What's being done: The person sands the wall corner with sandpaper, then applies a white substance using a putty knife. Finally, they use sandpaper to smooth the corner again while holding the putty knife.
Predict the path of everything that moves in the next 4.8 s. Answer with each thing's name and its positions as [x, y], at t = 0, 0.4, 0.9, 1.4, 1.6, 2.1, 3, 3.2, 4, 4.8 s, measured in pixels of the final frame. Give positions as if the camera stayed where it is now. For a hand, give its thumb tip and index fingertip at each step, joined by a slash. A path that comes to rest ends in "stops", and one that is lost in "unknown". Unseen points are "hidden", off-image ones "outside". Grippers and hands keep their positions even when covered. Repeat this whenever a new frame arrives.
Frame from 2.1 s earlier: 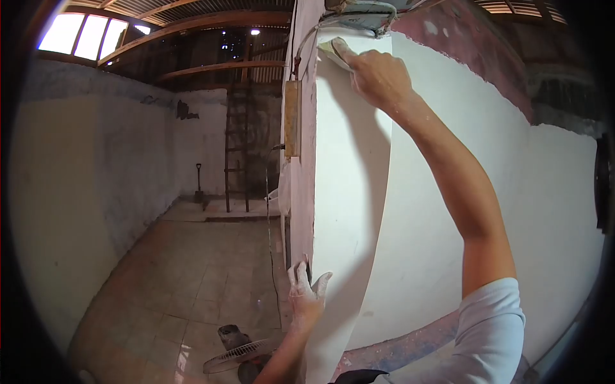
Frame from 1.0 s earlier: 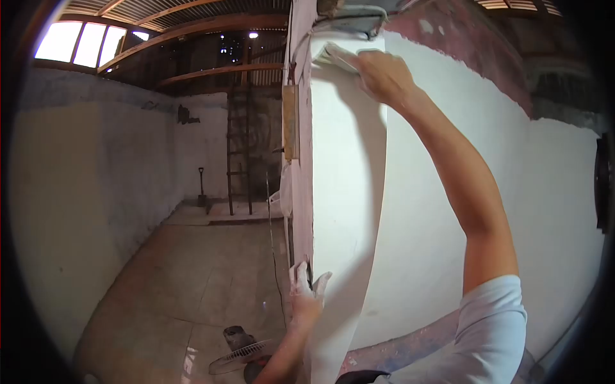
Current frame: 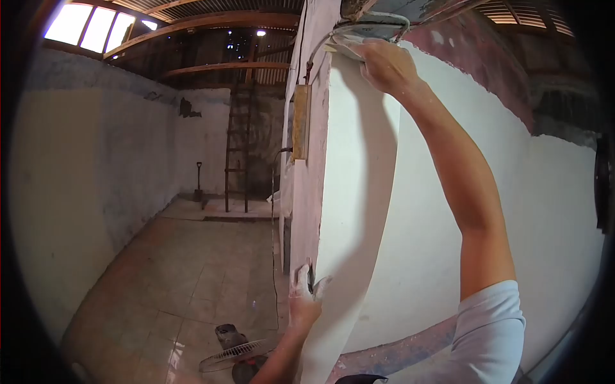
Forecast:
folded sandpaper sheet: [346, 47] [353, 49] [351, 47] [351, 48] [355, 45] [365, 53] [386, 85] [390, 58] [391, 61] [395, 58]
left hand: [330, 279]/[307, 265] [327, 281]/[307, 267] [329, 278]/[307, 266] [327, 280]/[308, 268] [325, 279]/[308, 266] [325, 281]/[307, 270] [321, 286]/[306, 276] stops
right hand: [370, 58]/[338, 38] [384, 66]/[352, 44] [378, 61]/[349, 39] [377, 63]/[348, 43] [381, 60]/[359, 40] [386, 68]/[369, 53] [407, 100]/[390, 73] [411, 74]/[395, 54] [413, 81]/[401, 62] [414, 77]/[399, 54]

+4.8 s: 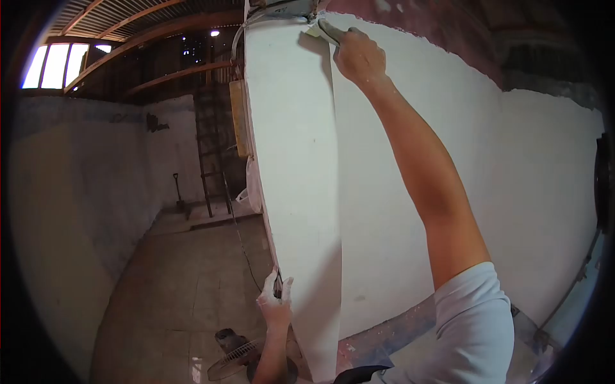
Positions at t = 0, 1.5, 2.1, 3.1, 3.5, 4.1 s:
folded sandpaper sheet: [321, 32] [312, 89] [305, 91] [335, 242] [362, 290] [361, 342]
plaster-covered putty knife: [278, 285] [272, 287] [269, 289] [266, 304] [270, 331] [306, 251]
left hand: [289, 279]/[277, 270] [284, 281]/[274, 272] [279, 284]/[272, 276] [270, 295]/[270, 291] [276, 328]/[277, 326] [299, 244]/[304, 216]
right hand: [346, 47]/[325, 26] [338, 81]/[304, 80] [338, 80]/[318, 75] [348, 237]/[322, 236] [357, 297]/[358, 294] [363, 345]/[368, 346]

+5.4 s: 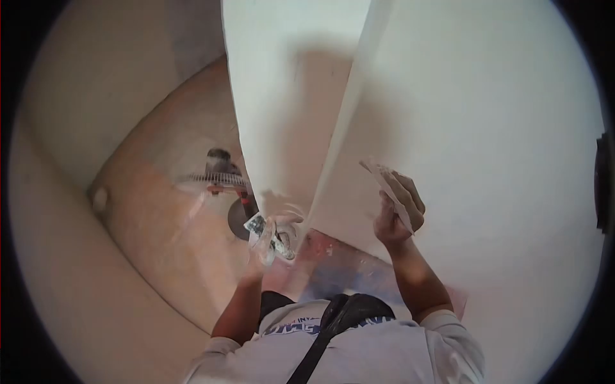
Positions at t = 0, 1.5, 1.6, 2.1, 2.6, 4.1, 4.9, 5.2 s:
folded sandpaper sheet: [391, 192] [304, 93] [292, 52] [312, 142] [317, 108] [309, 155] outside [268, 154]
plaster-covered putty knife: [269, 237] [253, 267] [253, 268] [258, 246] hidden hidden hidden [274, 221]
left hand: [268, 217]/[295, 219] [246, 255]/[259, 249] [249, 255]/[262, 250] [262, 238]/[267, 224] [301, 204]/[288, 184] [296, 208]/[286, 188] [291, 208]/[285, 193] [278, 220]/[276, 206]
right hand: [385, 188]/[381, 172] [302, 114]/[279, 100] [302, 67]/[276, 55] [318, 151]/[293, 143] [321, 132]/[300, 117] [318, 166]/[291, 158] [274, 12]/[276, 8] [282, 147]/[259, 147]

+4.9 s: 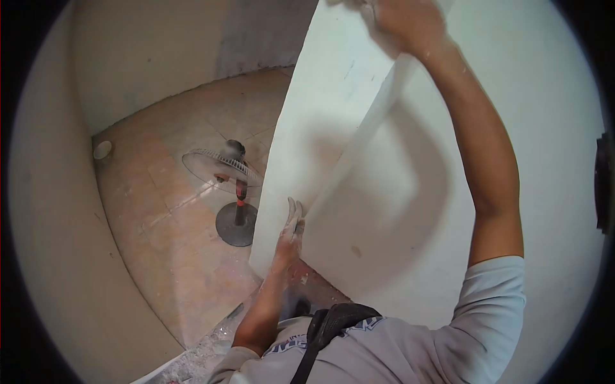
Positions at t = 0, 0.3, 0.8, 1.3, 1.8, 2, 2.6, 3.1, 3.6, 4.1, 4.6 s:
folded sandpaper sheet: [357, 4] [295, 158] [316, 81] [344, 2] [297, 83] [286, 122] [288, 243] [351, 217] [345, 225] [353, 222] [358, 219]
plaster-covered putty knife: hidden [277, 228] [271, 230] [266, 240] [234, 265] [229, 272] [279, 260] [351, 213] [343, 220] [348, 217] [353, 214]
left hand: [302, 218]/[299, 202] [283, 227]/[282, 214] [277, 223]/[280, 215] [267, 232]/[271, 230] [231, 249]/[242, 252] [225, 258]/[237, 259] [264, 249]/[263, 242] [327, 166]/[291, 149] [339, 73]/[328, 45] [374, 82]/[362, 48] [446, 39]/[438, 2]
right hand: [370, 24]/[369, 23] [311, 156]/[289, 148] [333, 90]/[310, 77] [346, 34]/[339, 25] [309, 103]/[305, 99] [295, 140]/[281, 122] [294, 248]/[289, 246] [372, 214]/[366, 217] [363, 224]/[356, 226] [357, 215]/[350, 218] [362, 208]/[355, 209]

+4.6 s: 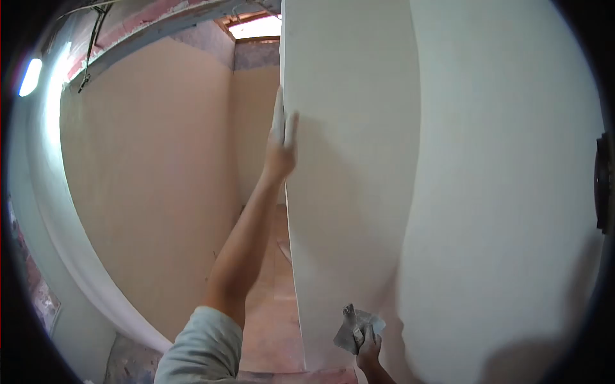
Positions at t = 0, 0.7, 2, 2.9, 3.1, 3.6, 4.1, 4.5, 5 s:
folded sandpaper sheet: [358, 331] [322, 230] outside [280, 1] [283, 127] outside [265, 26] [270, 90] [275, 160]
plaster-covered putty knife: [354, 324] [242, 283] [269, 263] [271, 244] [265, 246] stops
left hand: [295, 113]/[281, 88] [228, 276]/[248, 256] [286, 275]/[276, 259] [267, 241]/[283, 228] [263, 238]/[283, 224] stops
right hand: [367, 322]/[360, 321] [330, 236]/[325, 227] outside [250, 18]/outside [261, 155]/[262, 111] [259, 2]/outside [232, 45]/[241, 4] [243, 115]/[241, 72] [248, 186]/[242, 146]

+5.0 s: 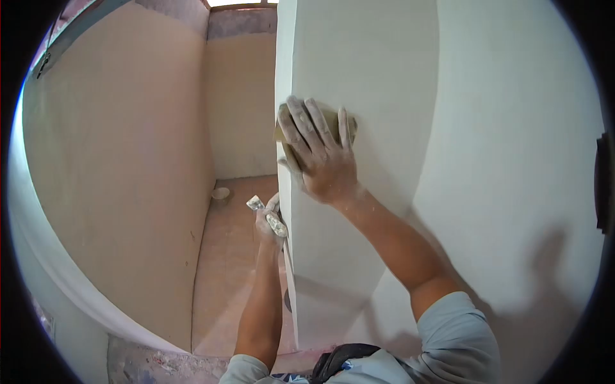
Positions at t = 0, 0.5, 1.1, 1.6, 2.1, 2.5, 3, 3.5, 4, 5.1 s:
folded sandpaper sheet: [315, 131] outside outside outside outside outside outside outside outside outside
right hand: [281, 156]/[282, 114] outside outside outside outside outside outside outside outside outside

